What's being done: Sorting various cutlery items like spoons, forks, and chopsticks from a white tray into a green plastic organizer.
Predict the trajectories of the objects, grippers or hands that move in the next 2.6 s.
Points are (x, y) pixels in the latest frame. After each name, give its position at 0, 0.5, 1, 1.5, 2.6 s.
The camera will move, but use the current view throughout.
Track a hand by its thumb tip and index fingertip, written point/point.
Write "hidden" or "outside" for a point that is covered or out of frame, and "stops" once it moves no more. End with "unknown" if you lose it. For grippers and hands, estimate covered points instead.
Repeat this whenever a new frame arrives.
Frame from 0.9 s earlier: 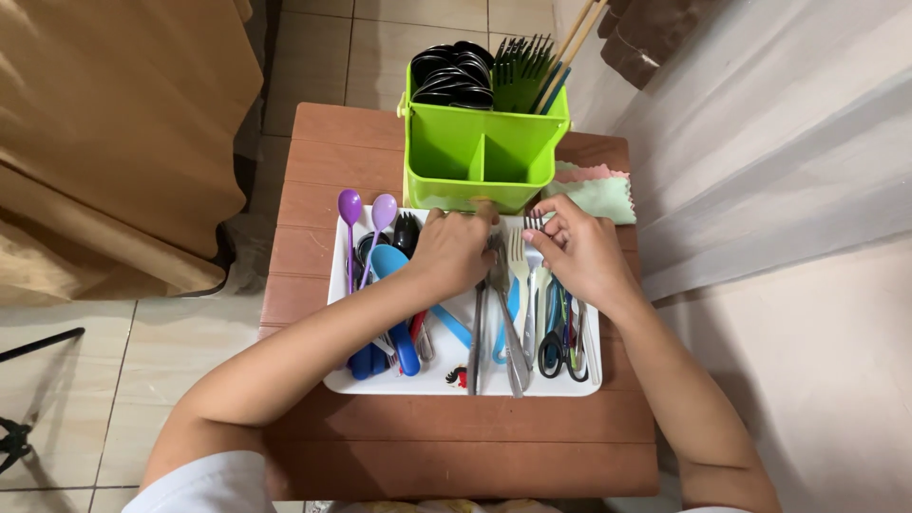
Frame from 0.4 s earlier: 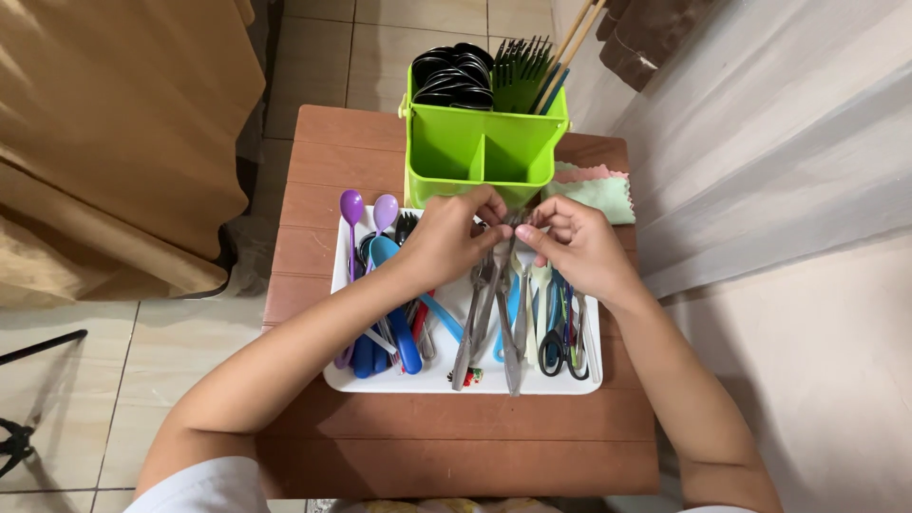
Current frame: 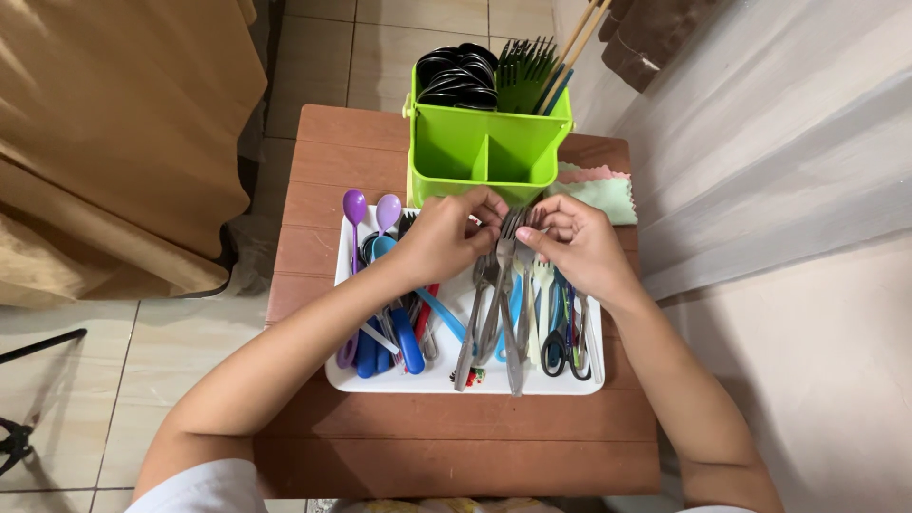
metal fork: (497, 285) (500, 283) (498, 285) (539, 150) hidden
metal fork: (527, 282) (528, 283) (528, 278) (602, 151) hidden
left hand: (492, 233)/(501, 215) (492, 234)/(503, 214) (507, 239)/(513, 200) (555, 109)/(575, 76) (521, 78)/(523, 64)
right hand: (520, 234)/(529, 222) (521, 232)/(526, 225) (520, 234)/(524, 228) (660, 104)/(682, 78) (545, 87)/(546, 47)

